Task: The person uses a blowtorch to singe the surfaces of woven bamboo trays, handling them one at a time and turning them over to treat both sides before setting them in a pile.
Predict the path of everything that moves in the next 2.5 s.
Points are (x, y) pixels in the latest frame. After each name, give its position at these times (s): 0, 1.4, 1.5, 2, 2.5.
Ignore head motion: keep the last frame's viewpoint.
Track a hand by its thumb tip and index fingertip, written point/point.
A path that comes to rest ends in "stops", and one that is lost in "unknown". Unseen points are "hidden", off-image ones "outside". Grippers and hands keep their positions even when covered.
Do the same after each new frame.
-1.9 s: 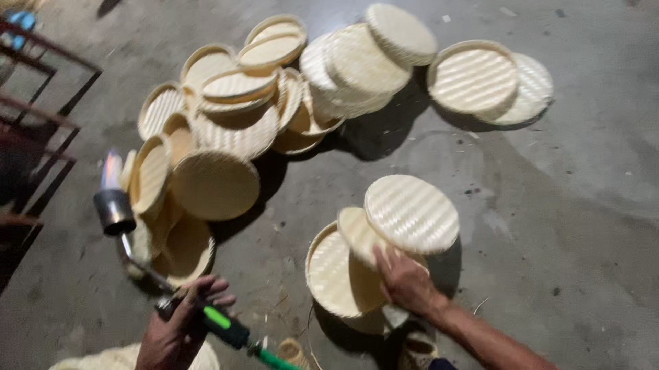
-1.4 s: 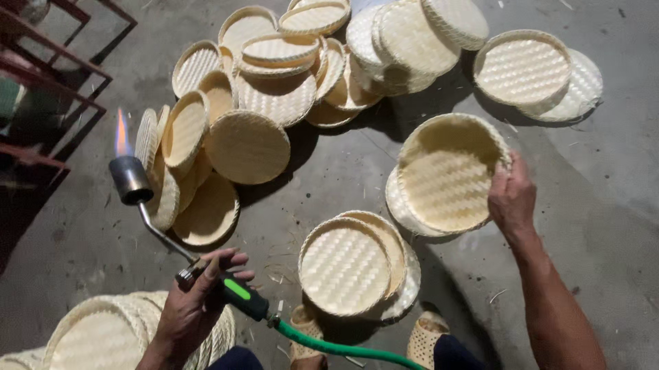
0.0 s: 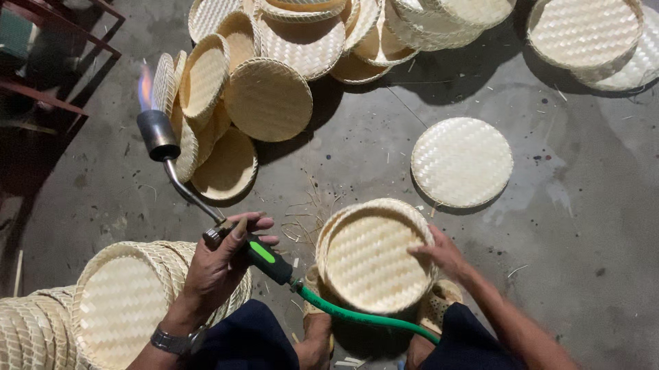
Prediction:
round woven bamboo tray: (461, 162) (461, 162) (461, 162) (460, 161) (440, 144)
round woven bamboo tray: (377, 258) (339, 181) (339, 181) hidden hidden
round woven bamboo tray: (360, 250) (308, 172) (308, 172) hidden hidden
round woven bamboo tray: hidden (443, 214) (398, 182) (336, 188) (336, 188)
right hand: (408, 248)/(410, 232) (455, 205)/(456, 202) (421, 208)/(420, 200) (465, 179)/(509, 164) (459, 163)/(468, 158)

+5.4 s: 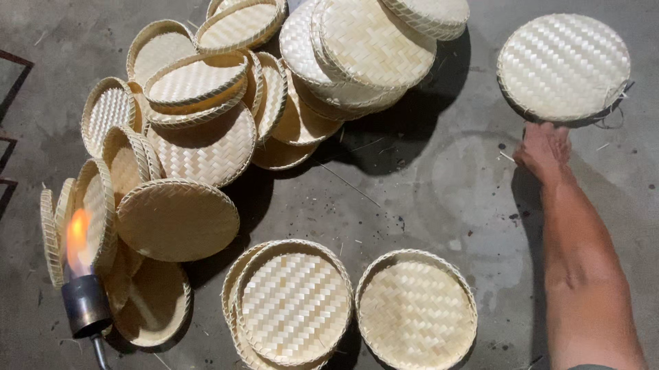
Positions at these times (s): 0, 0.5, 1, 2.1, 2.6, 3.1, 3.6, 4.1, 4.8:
gas blowtorch with green hose: hidden hidden hidden outside outside outside outside (155, 357) (160, 354)
round woven bamboo tray: (416, 309) (416, 309) (416, 309) (416, 309) (416, 309) (423, 318) (409, 303) (395, 270) outside
round woven bamboo tray: (563, 68) (560, 70) (472, 218) (500, 232) (300, 314) (273, 324) (273, 324) (273, 324) hidden
right hand: (519, 150)/(530, 121) (514, 150)/(530, 113) (467, 237)/(481, 187) (505, 234)/(500, 235) (347, 298)/(348, 262) (369, 291)/(392, 281) (384, 325)/(385, 310) (380, 293)/(363, 280) outside

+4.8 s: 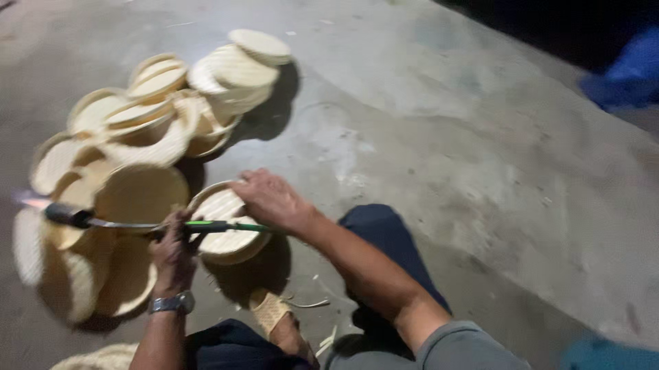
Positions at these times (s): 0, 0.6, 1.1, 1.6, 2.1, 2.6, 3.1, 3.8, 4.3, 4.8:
gas blowtorch with green hose: (160, 226) (216, 166) (233, 161) (206, 168) (209, 162) (221, 156) (233, 153) (235, 156) (235, 156) (227, 174)
teal gas cylinder: hidden outside outside outside outside outside outside (658, 324) (608, 319) (547, 279)
left hand: (180, 216)/(186, 214) (209, 157)/(209, 153) (220, 137)/(226, 137) (207, 146)/(216, 148) (216, 149)/(223, 153) (239, 151)/(244, 150) (251, 150)/(256, 149) (252, 151)/(252, 150) (251, 153)/(256, 152) (246, 168)/(248, 165)
right hand: (243, 212)/(240, 192) (486, 267)/(514, 246) outside outside outside outside outside (627, 276)/(623, 280) (603, 216)/(604, 226) (630, 174)/(631, 189)

